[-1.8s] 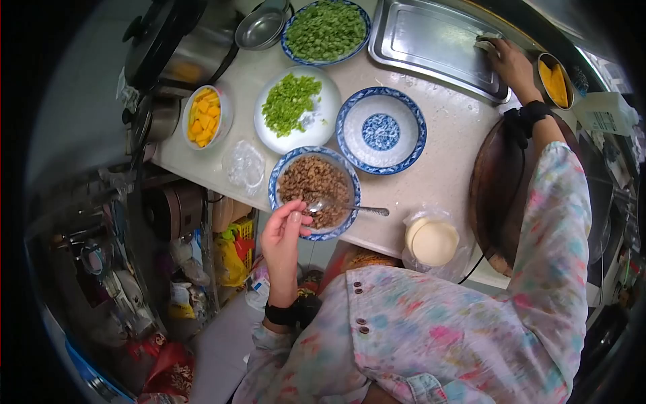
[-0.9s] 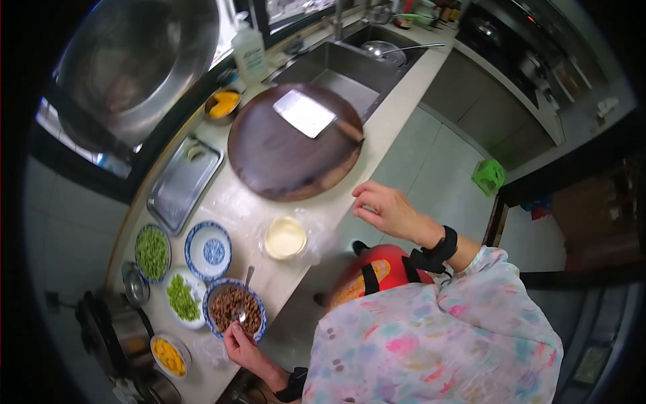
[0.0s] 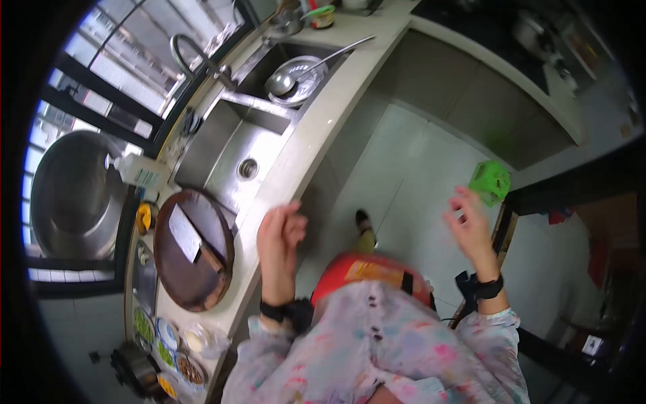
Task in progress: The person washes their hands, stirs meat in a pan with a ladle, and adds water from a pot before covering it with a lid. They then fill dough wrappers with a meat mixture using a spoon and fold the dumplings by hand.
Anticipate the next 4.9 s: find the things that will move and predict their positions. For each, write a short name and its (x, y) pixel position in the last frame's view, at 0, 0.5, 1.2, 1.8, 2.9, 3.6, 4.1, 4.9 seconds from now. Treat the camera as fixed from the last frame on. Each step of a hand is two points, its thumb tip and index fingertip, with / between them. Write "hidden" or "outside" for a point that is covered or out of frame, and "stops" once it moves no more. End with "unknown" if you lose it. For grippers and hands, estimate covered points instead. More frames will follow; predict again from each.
left hand: (275, 208)/(291, 203) (296, 88)/(314, 85) (234, 134)/(237, 132) (220, 124)/(221, 123) (232, 125)/(235, 124) (234, 141)/(228, 143) (251, 142)/(234, 149) (332, 10)/(335, 16)
right hand: (449, 211)/(454, 201) (418, 74)/(415, 70) (231, 67)/(232, 66) (226, 68)/(230, 64) (222, 72)/(221, 72) (228, 74)/(224, 74) (375, 36)/(368, 31) outside

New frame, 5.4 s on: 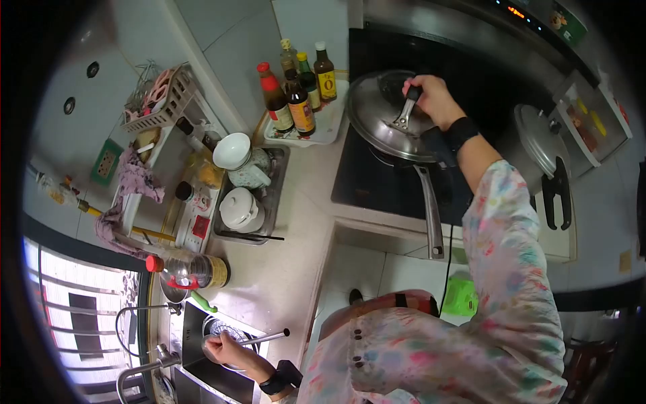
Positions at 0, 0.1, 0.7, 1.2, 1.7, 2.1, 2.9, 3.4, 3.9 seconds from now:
steel pan lid: (397, 114) (404, 109) (604, 144) (586, 193) (576, 190) (576, 189) (583, 189) stops
long steel ladle: (245, 342) (245, 342) (245, 342) (245, 342) (245, 342) (245, 342) (236, 338) (224, 360) (396, 158)
left hand: (224, 333)/(221, 342) (228, 319)/(224, 328) (310, 270)/(303, 266) (389, 277)/(386, 274) (386, 296)/(382, 294) (389, 293)/(381, 292) (264, 338)/(271, 331) (309, 377)/(312, 378) (473, 274)/(467, 263)
right hand: (410, 78)/(409, 75) (430, 74)/(428, 70) (627, 181)/(628, 173) (587, 220)/(591, 219) (571, 211)/(576, 210) (569, 205)/(572, 204) (555, 248)/(555, 245) (459, 307)/(456, 305) (459, 280)/(448, 276)

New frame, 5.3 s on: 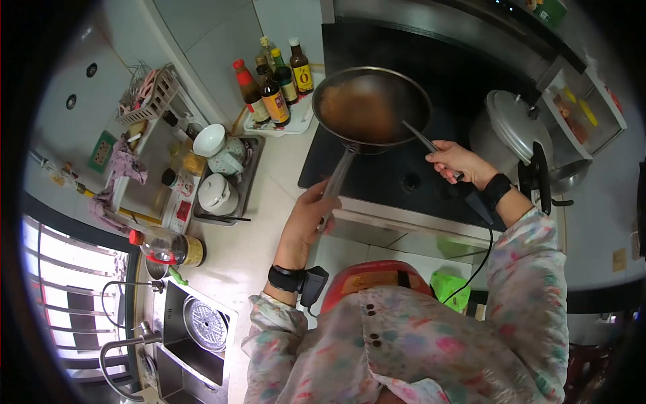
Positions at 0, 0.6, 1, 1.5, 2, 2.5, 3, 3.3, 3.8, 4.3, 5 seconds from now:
long steel ladle: (416, 133) (433, 125) (433, 132) (432, 139) (421, 142) (418, 112) (390, 111) (406, 122) (414, 119) (429, 136) (435, 122)
braised meat pieces: (358, 109) (360, 115) (361, 117) (360, 118) (361, 115) (357, 113) (367, 110) (379, 112) (378, 118) (373, 114) (364, 109)
right hand: (430, 157)/(433, 155) (479, 186)/(472, 155) (490, 203)/(482, 168) (495, 225)/(491, 184) (490, 206)/(475, 173) (485, 180)/(468, 142) (455, 157)/(429, 129) (479, 169)/(455, 144) (506, 189)/(479, 157) (515, 227)/(502, 188) (493, 186)/(480, 151)

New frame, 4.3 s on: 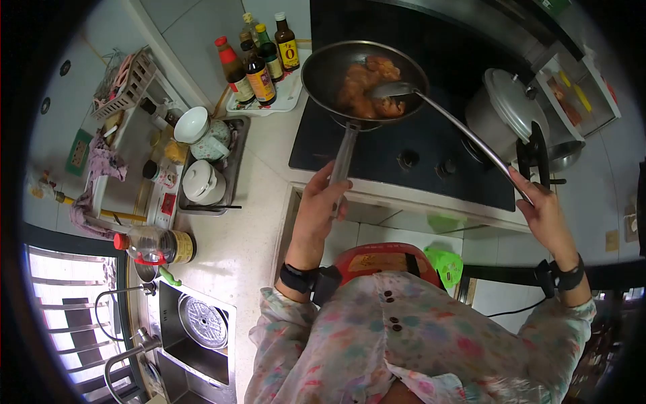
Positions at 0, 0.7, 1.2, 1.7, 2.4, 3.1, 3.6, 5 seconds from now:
long steel ladle: (444, 112) (448, 98) (436, 110) (428, 118) (427, 138) (395, 119) (396, 123) (396, 88)
right hand: (524, 206)/(514, 168) (501, 164)/(490, 129) (458, 144)/(455, 126) (463, 172)/(457, 144) (465, 205)/(462, 169) (454, 199)/(449, 161) (458, 200)/(447, 162) (452, 147)/(437, 118)

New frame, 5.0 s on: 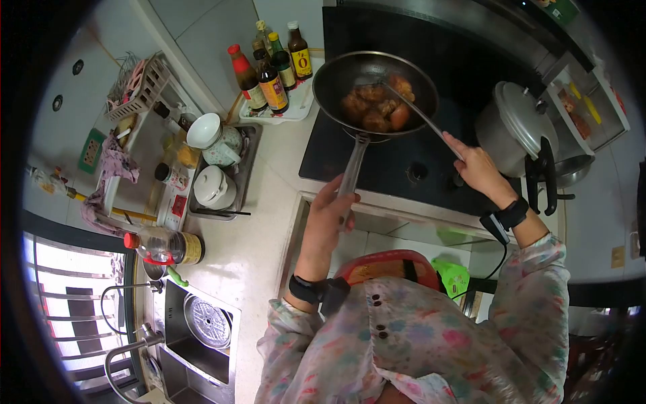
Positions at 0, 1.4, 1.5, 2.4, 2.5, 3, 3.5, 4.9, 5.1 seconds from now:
long steel ladle: (406, 102) (423, 139) stops
braised meat pieces: (378, 104) (398, 103) stops
left hand: (347, 193)/(345, 179) (297, 237)/(292, 230) (312, 232)/(307, 226) (454, 266)/(451, 265) (475, 292)/(473, 290) (530, 369)/(530, 367) (552, 388)/(552, 388) unknown
right hand: (459, 163)/(445, 134) (462, 247)/(463, 240) (467, 241)/(469, 236) (444, 388)/(443, 390) (435, 394)/(436, 396) outside outside outside outside

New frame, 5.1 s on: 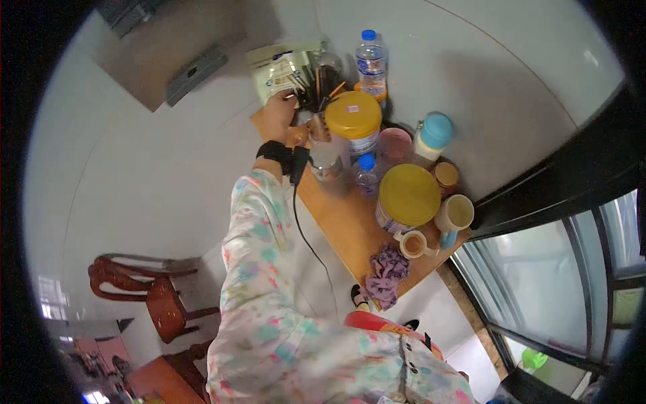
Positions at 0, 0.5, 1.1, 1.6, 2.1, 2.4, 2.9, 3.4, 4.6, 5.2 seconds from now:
pair of black chopsticks: (294, 95) (417, 223) (527, 389) outside outside (580, 386) (602, 354) (614, 333) hidden hidden
black-framed sliding glass door: (556, 281) (556, 281) (556, 281) (556, 281) (561, 305) (571, 317) (567, 318) (574, 319) hidden hidden
left hand: (294, 97)/(290, 93) (299, 73)/(291, 63) (529, 395)/(537, 379) (546, 390)/(545, 387) (552, 354)/(552, 350) (554, 345)/(552, 341) (555, 346)/(550, 342) (574, 312)/(572, 304) unknown
right hand: (448, 374)/(447, 374) (440, 388)/(439, 390) (499, 394)/(508, 384) outside outside (581, 387)/(580, 385) (603, 354)/(602, 354) (615, 332)/(613, 333) unknown

